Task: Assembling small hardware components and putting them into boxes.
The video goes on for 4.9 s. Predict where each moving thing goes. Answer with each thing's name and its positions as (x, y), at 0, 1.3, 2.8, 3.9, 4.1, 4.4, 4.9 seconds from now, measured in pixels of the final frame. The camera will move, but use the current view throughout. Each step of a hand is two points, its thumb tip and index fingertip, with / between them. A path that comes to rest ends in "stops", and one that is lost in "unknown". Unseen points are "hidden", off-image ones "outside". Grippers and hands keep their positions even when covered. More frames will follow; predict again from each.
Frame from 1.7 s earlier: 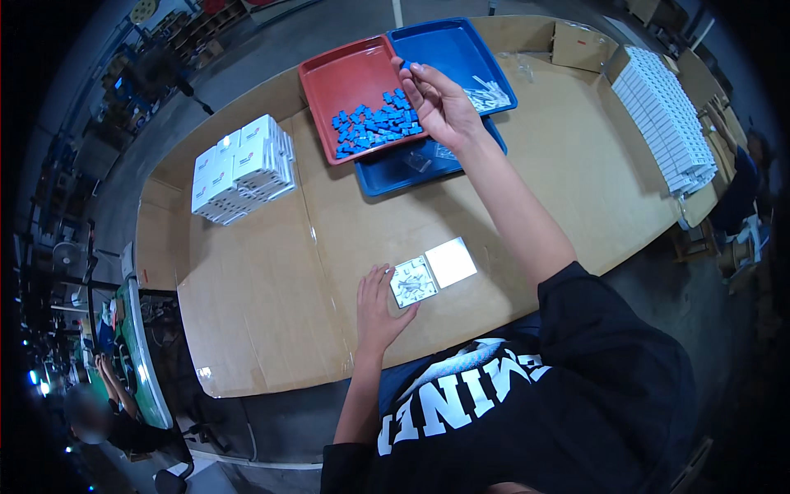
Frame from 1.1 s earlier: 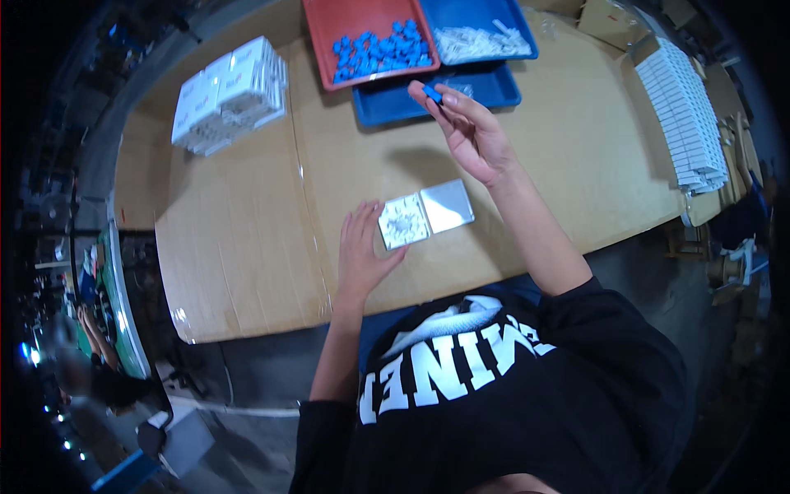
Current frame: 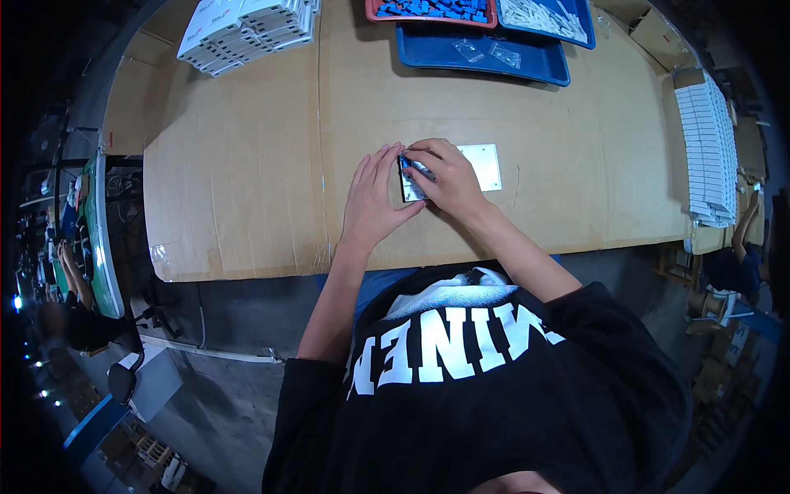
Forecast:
small blue connector: (405, 164) (413, 157) (429, 207) (468, 223) stops
white square plastic box base: (421, 178) (421, 178) (407, 199) (447, 210) stops
white square lid with logo: (476, 168) (476, 168) (534, 137) (460, 183) (453, 198) (453, 197) (452, 191)
left hand: (422, 203)/(399, 147) (420, 204)/(393, 149) (376, 181)/(430, 172) (421, 183)/(459, 184) stops
right hand: (411, 171)/(409, 155) (452, 171)/(444, 142) (570, 129)/(520, 111) (462, 187)/(440, 168) (451, 210)/(434, 177) (447, 203)/(430, 184) (446, 187)/(435, 187)

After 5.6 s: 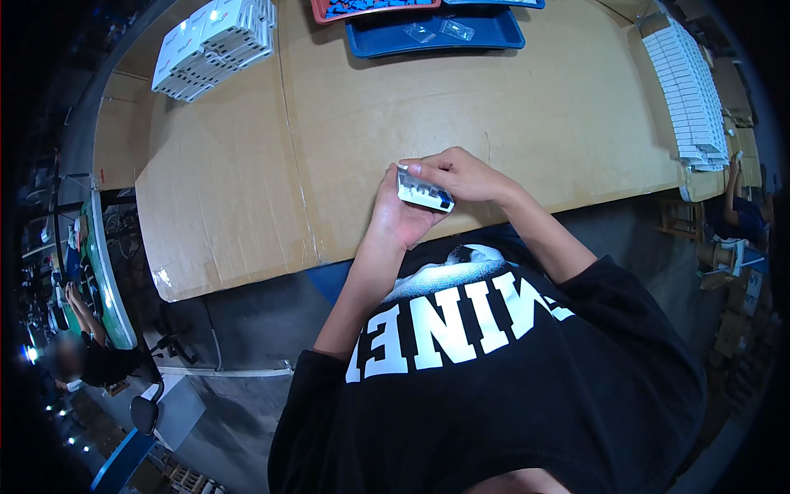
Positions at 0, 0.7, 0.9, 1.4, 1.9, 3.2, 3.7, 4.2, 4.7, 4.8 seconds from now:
small blue connector: (444, 201) hidden hidden hidden hidden hidden hidden (440, 195) (404, 115) (390, 129)
white square plastic box base: (423, 191) (417, 199) (416, 200) (411, 198) (407, 198) (421, 190) (415, 182) (414, 184) (406, 155) (404, 160)
white square lid with logo: (421, 172) (425, 188) (424, 190) (418, 192) (413, 194) (422, 188) (417, 171) (416, 171) (405, 156) (403, 165)
left hand: (395, 165)/(429, 161) (380, 166)/(422, 160) (378, 165)/(417, 161) (367, 164)/(413, 154) (357, 164)/(416, 152) (416, 205)/(424, 165) (377, 153)/(429, 157) (377, 156)/(425, 157) (402, 182)/(355, 149) (393, 178)/(343, 150)
right hand: (411, 170)/(405, 172) (424, 211)/(406, 167) (423, 220)/(405, 169) (418, 235)/(392, 174) (415, 241)/(386, 175) (429, 180)/(419, 161) (420, 197)/(404, 156) (426, 158)/(404, 160) (424, 159)/(413, 150) (423, 171)/(414, 154)

